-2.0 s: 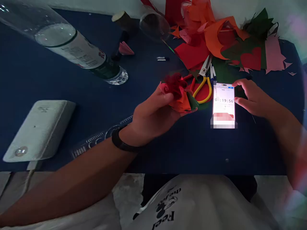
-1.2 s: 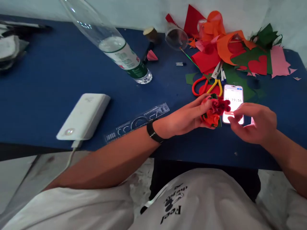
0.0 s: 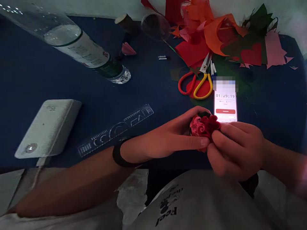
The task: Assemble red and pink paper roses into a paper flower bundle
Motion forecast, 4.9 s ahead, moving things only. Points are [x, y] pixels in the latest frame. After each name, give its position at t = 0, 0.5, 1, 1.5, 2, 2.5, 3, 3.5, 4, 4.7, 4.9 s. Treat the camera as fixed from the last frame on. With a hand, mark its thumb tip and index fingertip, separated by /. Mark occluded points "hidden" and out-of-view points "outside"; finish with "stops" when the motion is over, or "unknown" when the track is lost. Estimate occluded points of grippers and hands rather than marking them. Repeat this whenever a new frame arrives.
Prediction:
multicolored paper flower bundle: [204, 128] [204, 131] [203, 132] [204, 134] [201, 134] [201, 133] [202, 130] [202, 130] [203, 133] [201, 127] [201, 128]
left hand: [212, 148]/[213, 121] [214, 140]/[211, 123] [213, 147]/[205, 125] [214, 142]/[206, 127] [209, 149]/[211, 132] [213, 144]/[206, 133] [215, 136]/[208, 130] [215, 137]/[204, 129] [216, 138]/[205, 133] [217, 124]/[209, 125] [217, 125]/[210, 127]
right hand: [210, 145]/[210, 150] [215, 147]/[208, 150] [216, 128]/[206, 132] [213, 127]/[213, 123] [209, 131]/[209, 138] [212, 137]/[205, 140] [210, 129]/[213, 139] [213, 127]/[207, 134] [216, 130]/[212, 140] [215, 123]/[208, 133] [215, 126]/[206, 135]

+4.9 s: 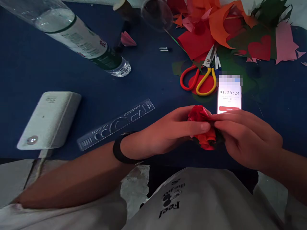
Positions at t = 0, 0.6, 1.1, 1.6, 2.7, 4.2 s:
multicolored paper flower bundle: [204, 127] [203, 123] [201, 124] stops
left hand: [222, 125]/[214, 126] [209, 112]/[214, 104] [217, 118]/[209, 114] [222, 117]/[209, 112] [220, 123]/[208, 112] [218, 128]/[210, 115]
right hand: [219, 125]/[209, 134] [211, 135]/[210, 141] [214, 124]/[211, 131] [215, 121]/[214, 125] [215, 123]/[214, 130] [213, 118]/[209, 125]

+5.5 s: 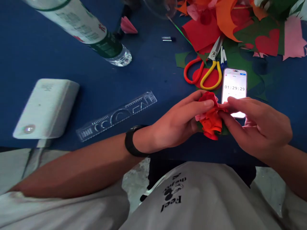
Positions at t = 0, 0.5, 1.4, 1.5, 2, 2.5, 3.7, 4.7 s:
multicolored paper flower bundle: [211, 116] [209, 115] [208, 116] [209, 116] [208, 118] [209, 115] [213, 104] [212, 95]
left hand: [224, 96]/[205, 108] [216, 100]/[215, 91] [226, 107]/[224, 92] [223, 106]/[224, 92] [221, 110]/[226, 96] unknown
right hand: [223, 110]/[215, 111] [220, 111]/[214, 115] [221, 127]/[211, 126] [223, 127]/[211, 125] [220, 120]/[219, 127] [218, 116]/[216, 120] [223, 110]/[227, 99] [224, 121]/[225, 100]

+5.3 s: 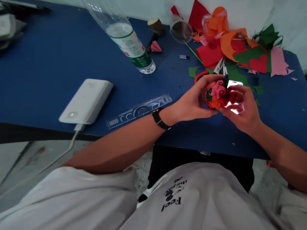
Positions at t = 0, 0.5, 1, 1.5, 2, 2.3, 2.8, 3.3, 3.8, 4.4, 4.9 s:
multicolored paper flower bundle: [217, 95] [215, 79] [215, 86] [214, 86] [213, 90] [214, 91] [213, 98] [216, 94] [215, 88] [215, 85] [216, 83]
left hand: [221, 117]/[222, 77] [217, 100]/[216, 67] [217, 75]/[217, 73] [217, 98]/[220, 70] [219, 81]/[220, 76] [217, 79]/[223, 78] [221, 81]/[224, 85] [220, 107]/[227, 77] [219, 103]/[223, 68] [218, 101]/[222, 65] [218, 101]/[222, 63]
right hand: [217, 112]/[227, 88] [219, 104]/[228, 68] [218, 101]/[217, 91] [219, 100]/[218, 90] [222, 94]/[219, 89] [224, 97]/[220, 91] [218, 105]/[209, 98] [220, 98]/[215, 91] [224, 97]/[222, 80] [223, 95]/[216, 79] [226, 95]/[222, 88]

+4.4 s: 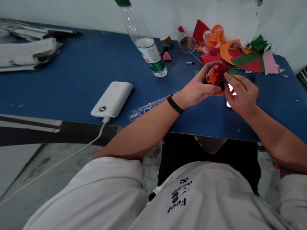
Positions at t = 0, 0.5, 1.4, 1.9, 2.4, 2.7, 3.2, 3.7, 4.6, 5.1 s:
multicolored paper flower bundle: [218, 79] [219, 77] [219, 80] [218, 81] [219, 88] [217, 89] [217, 91] [216, 90] [216, 87] [217, 91]
left hand: [221, 91]/[222, 64] [221, 91]/[222, 62] [222, 89]/[222, 64] [221, 85]/[221, 66] [222, 86]/[223, 78] [222, 85]/[223, 79] [221, 87]/[218, 81] [221, 85]/[218, 82] [223, 80]/[218, 80] [223, 82]/[221, 83]
right hand: [225, 86]/[218, 74] [227, 84]/[224, 80] [226, 84]/[228, 86] [225, 83]/[220, 81] [224, 82]/[226, 73] [222, 83]/[223, 76] [221, 82]/[221, 82] [220, 83]/[219, 83] [219, 82]/[224, 78] [222, 86]/[219, 85]

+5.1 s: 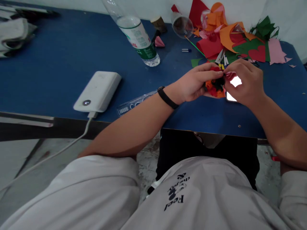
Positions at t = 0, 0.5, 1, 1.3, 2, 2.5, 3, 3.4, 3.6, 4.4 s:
multicolored paper flower bundle: [216, 82] [217, 79] [216, 80] [216, 80] [216, 78] [215, 69] stops
left hand: [223, 72]/[221, 73] [223, 67]/[222, 69] [222, 71]/[221, 72] [223, 73]/[220, 74] [223, 64]/[225, 58] [207, 47]/[219, 61] [204, 48]/[220, 60] [202, 49]/[222, 54] [205, 47]/[222, 58] [216, 70]/[218, 57]
right hand: [222, 77]/[219, 75] [228, 74]/[223, 75] [229, 76]/[220, 79] [226, 79]/[222, 78] [225, 78]/[221, 71] [208, 91]/[217, 65] [212, 89]/[221, 67] [210, 94]/[221, 63] [210, 93]/[222, 63] [214, 90]/[222, 63]

